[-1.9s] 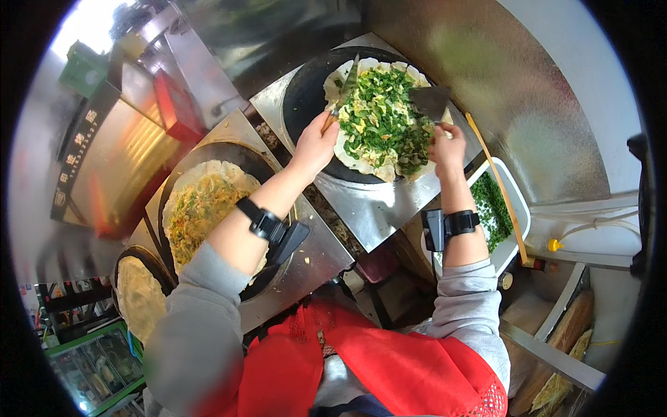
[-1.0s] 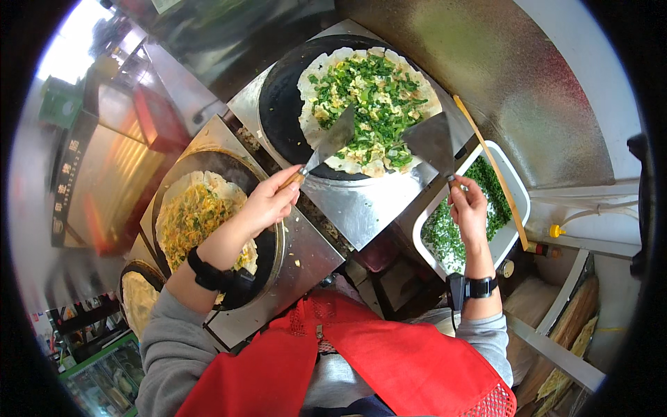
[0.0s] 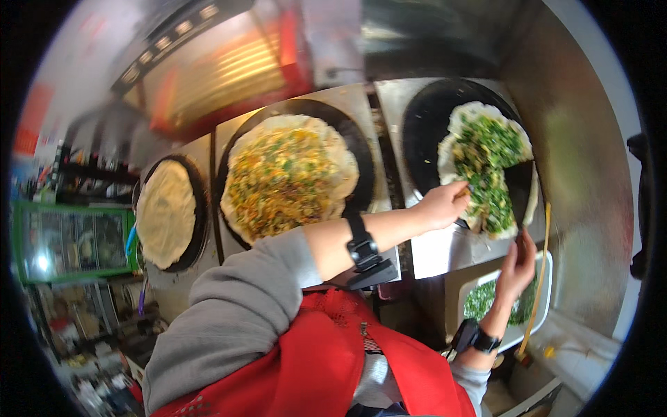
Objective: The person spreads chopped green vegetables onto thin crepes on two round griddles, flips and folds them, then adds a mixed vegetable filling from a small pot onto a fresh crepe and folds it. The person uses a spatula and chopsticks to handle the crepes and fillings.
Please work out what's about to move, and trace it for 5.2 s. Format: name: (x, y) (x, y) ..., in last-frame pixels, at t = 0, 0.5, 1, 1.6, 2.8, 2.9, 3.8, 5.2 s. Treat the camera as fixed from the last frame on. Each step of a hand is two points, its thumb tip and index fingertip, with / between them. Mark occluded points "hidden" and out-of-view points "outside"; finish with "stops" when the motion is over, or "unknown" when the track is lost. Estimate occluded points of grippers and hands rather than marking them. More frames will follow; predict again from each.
metal spatula with light wooden handle: (468, 173) (412, 173) (232, 226) (252, 189) (283, 156) (279, 157) (251, 186) (276, 203)
metal spatula with dark handle: (519, 190) (504, 174) (333, 170) (326, 189) (340, 159) (334, 163) (288, 187) (344, 255)
left hand: (469, 199)/(468, 183) (365, 211)/(376, 183) (226, 255)/(224, 236) (240, 215)/(242, 198) (260, 196)/(266, 181) (256, 198)/(262, 183) (235, 231)/(240, 216) (245, 244)/(244, 222)
right hand: (513, 244)/(525, 230) (487, 235)/(499, 221) (353, 217)/(359, 202) (347, 244)/(355, 228) (360, 210)/(367, 195) (355, 213)/(361, 198) (322, 225)/(325, 212) (358, 293)/(362, 282)

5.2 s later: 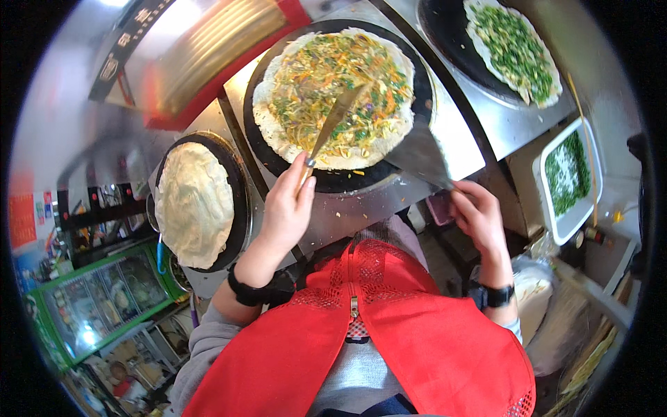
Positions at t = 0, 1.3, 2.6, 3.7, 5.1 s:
metal spatula with light wooden handle: (333, 118) (332, 115) (278, 109) (299, 149) (268, 125)
metal spatula with dark handle: (422, 156) (393, 100) (574, 118) (385, 74) (374, 54)
crepe with mixed shredded vegetables: (335, 98) (335, 98) (335, 98) (335, 98) (321, 117)
left hand: (310, 180)/(301, 154) (324, 172)/(328, 152) (283, 174)/(277, 151) (296, 212)/(292, 190) (281, 160)/(271, 146)
right hand: (453, 190)/(449, 181) (446, 155)/(450, 134) (549, 110)/(544, 117) (414, 112)/(414, 104) (408, 94)/(411, 95)

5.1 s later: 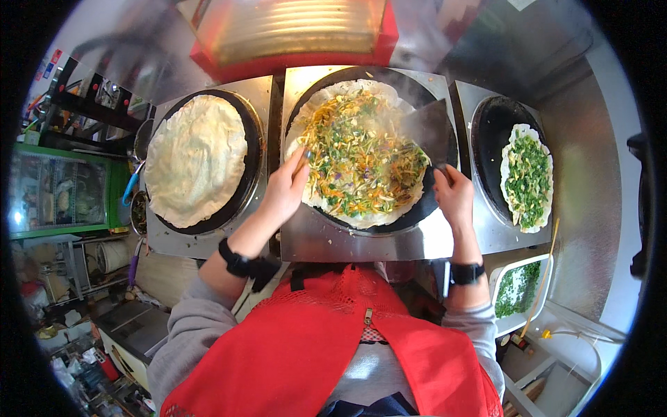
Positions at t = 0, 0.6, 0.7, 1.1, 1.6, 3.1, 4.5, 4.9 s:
metal spatula with light wooden handle: (313, 133) (304, 152) (297, 165) (314, 126) (309, 182) (321, 174) (352, 176) (345, 155)
metal spatula with dark handle: (429, 130) (396, 147) (406, 168) (430, 168) (415, 144) (430, 172) (398, 150) (502, 167)
left hand: (307, 171)/(303, 153) (286, 210)/(286, 189) (281, 216)/(278, 195) (295, 163)/(292, 145) (289, 221)/(288, 201) (305, 217)/(305, 195) (306, 212)/(318, 189) (303, 203)/(311, 175)
right hand: (436, 177)/(436, 177) (416, 194)/(413, 188) (429, 206)/(426, 202) (450, 215)/(453, 205) (426, 185)/(425, 187) (440, 213)/(438, 216) (408, 195)/(411, 192) (492, 211)/(498, 209)

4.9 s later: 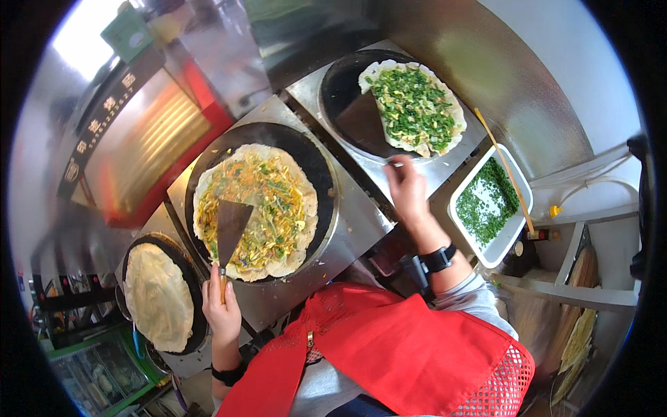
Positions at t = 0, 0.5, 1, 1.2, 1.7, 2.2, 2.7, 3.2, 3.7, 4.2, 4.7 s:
metal spatula with light wooden handle: (229, 231) (247, 215) (250, 213) (257, 211) (255, 215) (246, 225) (238, 231) (237, 232) (238, 233) (242, 233) (246, 235)
metal spatula with dark handle: (365, 125) (441, 110) (430, 101) (420, 98) (396, 90) (405, 98) (394, 102) (385, 106) (395, 103) (402, 89) (400, 80)
crepe with chopped greens and egg: (413, 107) (410, 107) (403, 102) (395, 99) (371, 93) (365, 91) (356, 90) (349, 91) (352, 90) (360, 84) (360, 79)
left hand: (227, 286)/(216, 265) (237, 272)/(227, 249) (243, 270)/(233, 247) (248, 267)/(238, 244) (248, 273)/(237, 251) (243, 280)/(230, 258) (237, 287)/(224, 267) (236, 287)/(222, 267) (236, 288)/(222, 267) (240, 287)/(226, 267) (244, 288)/(230, 267)
right hand: (387, 168)/(393, 162) (453, 142)/(457, 139) (443, 132)/(448, 127) (434, 128)/(439, 124) (412, 120)/(417, 116) (419, 129)/(425, 125) (408, 132)/(414, 128) (401, 136)/(407, 132) (410, 135)/(415, 130) (416, 120)/(422, 114) (414, 107)/(420, 101)

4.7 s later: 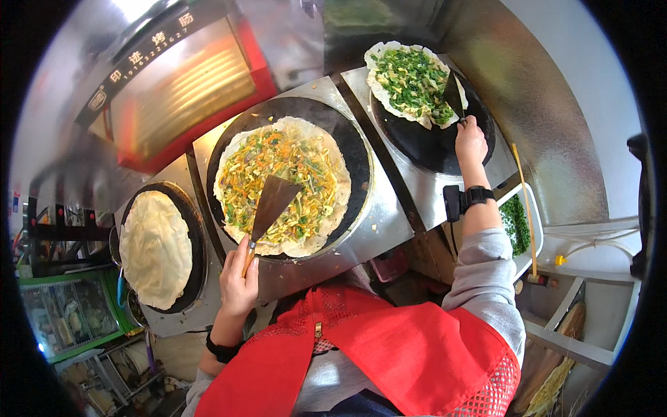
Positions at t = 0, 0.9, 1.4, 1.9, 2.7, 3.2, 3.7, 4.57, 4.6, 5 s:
metal spatula with light wooden handle: (270, 206) (188, 230) (218, 232) (228, 245) (268, 217) (299, 196) (426, 160) (416, 152) (415, 152) (365, 147)
metal spatula with dark handle: (453, 96) (399, 157) (363, 167) hidden hidden hidden hidden (512, 191) (512, 191) (533, 197)
crepe with mixed shredded vegetables: (281, 187) (281, 187) (283, 189) (273, 189) (264, 191) (386, 160) (479, 155) (477, 150) stops
left hand: (254, 261)/(245, 236) (185, 272)/(192, 267) (197, 252)/(209, 258) (218, 237)/(230, 242) (200, 232)/(208, 242) (299, 178)/(307, 191) (430, 149)/(429, 161) (389, 163)/(389, 176) (385, 164)/(386, 178) (335, 176)/(339, 184)
right hand: (459, 126)/(467, 121) (422, 187)/(421, 187) (373, 168)/(381, 178) (332, 197)/(343, 194) (307, 218)/(323, 212) (440, 200)/(437, 201) (510, 191)/(505, 195) (515, 204)/(510, 209) (514, 206)/(510, 210) (527, 226)/(535, 223)

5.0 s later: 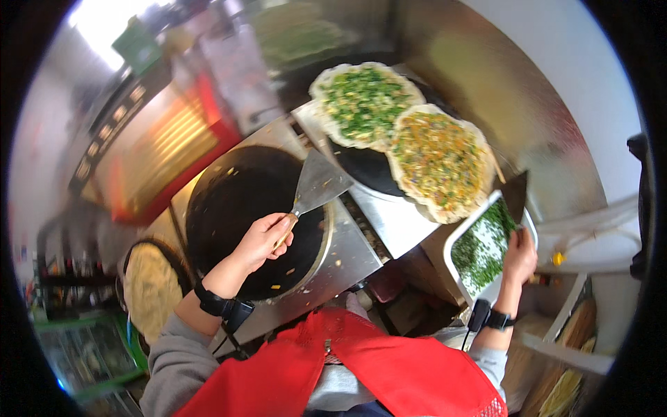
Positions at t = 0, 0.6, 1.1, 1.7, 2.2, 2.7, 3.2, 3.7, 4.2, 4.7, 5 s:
metal spatula with light wooden handle: (315, 186) (204, 286) (212, 305) (221, 325) (187, 349) (156, 323) (159, 326) (145, 351) (138, 340) (130, 328) (126, 321)
metal spatula with dark handle: (516, 198) (246, 187) (285, 266) (237, 327) (221, 300) (166, 331) (172, 327) (211, 298) (202, 285) (192, 271) (186, 262)
plain-topped stuffed crepe: (151, 290) (151, 290) (151, 290) (151, 290) (151, 290) (148, 297) (149, 294) (154, 300) (157, 297) (110, 266) (148, 308)
left hand: (287, 219)/(295, 226) (207, 328)/(214, 323) (210, 340)/(217, 336) (216, 342)/(226, 342) (199, 383)/(191, 372) (165, 354)/(154, 341) (165, 355)/(156, 341) (145, 369)/(152, 369) (137, 307)/(141, 321) (107, 309)/(101, 303) (140, 348)/(137, 345)
right hand: (514, 231)/(522, 225) (271, 194)/(281, 192) (318, 289)/(325, 282) (256, 334)/(255, 323) (253, 328)/(254, 317) (178, 353)/(174, 343) (185, 348)/(182, 333) (234, 316)/(235, 305) (185, 273)/(204, 268) (155, 259)/(152, 244) (212, 277)/(207, 271)

